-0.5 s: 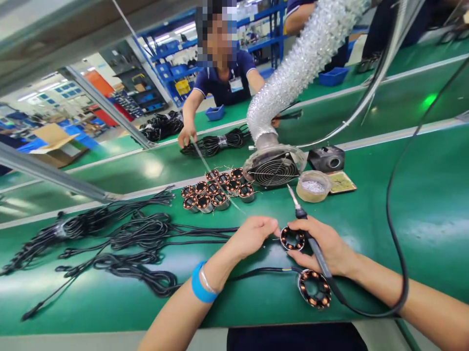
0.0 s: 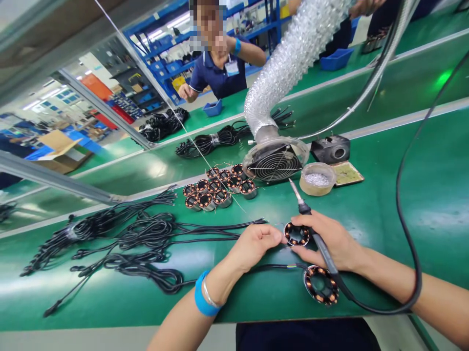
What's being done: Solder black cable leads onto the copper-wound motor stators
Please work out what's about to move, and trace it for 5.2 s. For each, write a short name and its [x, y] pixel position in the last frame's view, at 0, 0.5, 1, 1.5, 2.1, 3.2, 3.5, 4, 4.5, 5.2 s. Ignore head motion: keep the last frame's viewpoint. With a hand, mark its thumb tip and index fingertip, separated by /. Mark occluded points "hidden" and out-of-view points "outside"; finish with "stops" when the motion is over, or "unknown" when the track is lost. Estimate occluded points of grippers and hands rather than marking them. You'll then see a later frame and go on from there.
soldering iron: [322, 249] [322, 244] [323, 238] [324, 242] [311, 239] [313, 232] [313, 234] [307, 240] [348, 234] [344, 231]
coiled black cable: [147, 240] [147, 240] [141, 252] [143, 261] [145, 260] [153, 256] [154, 254] [159, 251] stops
left hand: [287, 234]/[285, 246] [289, 257]/[292, 260] [236, 254]/[233, 255] [251, 240]/[250, 248] [276, 231]/[278, 236] [274, 228]/[271, 237] [274, 223]/[272, 233] stops
right hand: [298, 243]/[293, 226] [298, 246]/[295, 225] [299, 241]/[295, 222] [289, 230]/[285, 218] [281, 229]/[279, 220] [283, 223]/[277, 210] [281, 224]/[276, 214] [282, 219]/[272, 216] [316, 226]/[303, 221] [313, 225]/[302, 221]

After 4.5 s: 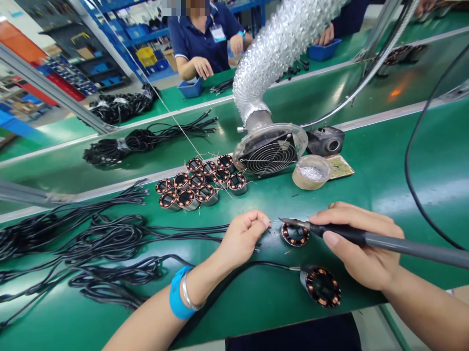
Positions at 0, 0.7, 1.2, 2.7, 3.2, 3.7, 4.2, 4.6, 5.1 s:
soldering iron: [370, 239] [364, 236] [361, 241] [363, 268] [364, 267] [335, 252] [319, 261] [317, 255] [331, 253]
coiled black cable: [125, 271] [132, 265] [132, 265] [136, 263] [136, 263] [130, 267] [121, 277] [126, 276] [129, 275]
left hand: [270, 220]/[267, 230] [269, 220]/[268, 230] [270, 220]/[268, 231] [268, 219]/[267, 231] [269, 219]/[267, 231] [275, 224]/[268, 240] [277, 226]/[270, 241] [275, 229]/[268, 238] [272, 226]/[268, 238]
right hand: [326, 229]/[314, 224] [323, 227]/[312, 224] [321, 232]/[310, 226] [323, 250]/[307, 244] [323, 249]/[306, 242] [295, 225]/[284, 218] [285, 237]/[273, 233] [286, 232]/[275, 224] [296, 229]/[283, 221]

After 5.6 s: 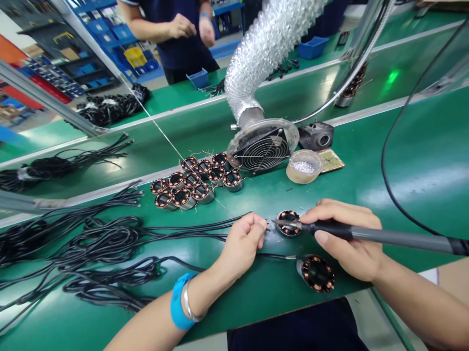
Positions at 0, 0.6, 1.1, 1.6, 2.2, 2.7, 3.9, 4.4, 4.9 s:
soldering iron: [359, 233] [360, 255] [367, 245] [309, 247] [312, 256] [324, 246] [349, 243] [366, 251] [361, 273]
coiled black cable: [125, 272] [126, 272] [125, 271] [123, 277] [114, 281] [115, 281] [119, 274] stops
left hand: [267, 219]/[264, 232] [267, 220]/[263, 234] [269, 219]/[265, 232] [265, 221]/[264, 243] [270, 221]/[267, 240] [276, 222]/[264, 240] [268, 219]/[261, 238] [268, 223]/[261, 240] [268, 222]/[260, 241]
right hand: [317, 229]/[305, 226] [319, 243]/[301, 238] [322, 230]/[309, 217] [278, 228]/[269, 229] [284, 235]/[270, 233] [287, 235]/[280, 226] [305, 219]/[293, 199] [322, 241]/[310, 233] [320, 256]/[302, 249]

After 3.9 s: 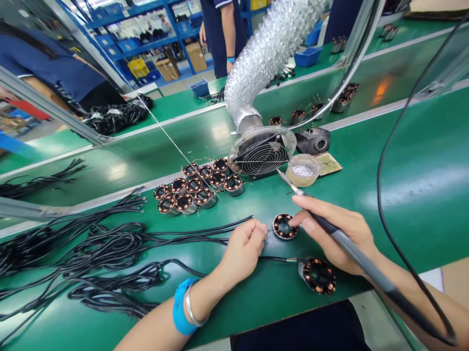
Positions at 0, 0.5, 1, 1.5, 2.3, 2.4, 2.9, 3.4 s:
soldering iron: [346, 244] [363, 251] [358, 272] [375, 236] [360, 228] [360, 230] [304, 244] [309, 245]
left hand: [269, 222]/[262, 241] [268, 226]/[262, 243] [268, 226]/[261, 244] [268, 227]/[261, 245] [267, 223]/[263, 240] [266, 222]/[262, 240] [271, 226]/[265, 231] [271, 229]/[262, 228]
right hand: [304, 222]/[291, 203] [321, 243]/[309, 235] [319, 257]/[301, 250] [332, 217]/[326, 203] [322, 199]/[320, 185] [322, 202]/[318, 188] [280, 227]/[268, 225] [282, 227]/[272, 227]

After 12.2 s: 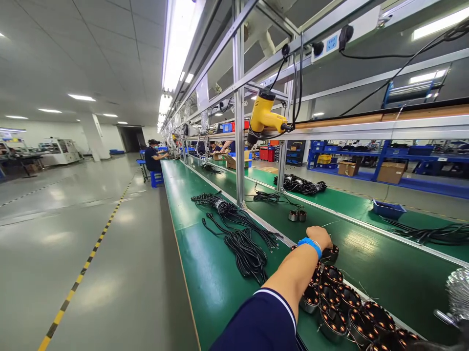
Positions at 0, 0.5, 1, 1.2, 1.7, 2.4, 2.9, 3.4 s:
copper-wound stator: [329, 253] [327, 247] outside outside hidden hidden hidden outside
left hand: [332, 243]/[326, 237] [333, 241]/[323, 233] outside outside outside outside outside outside

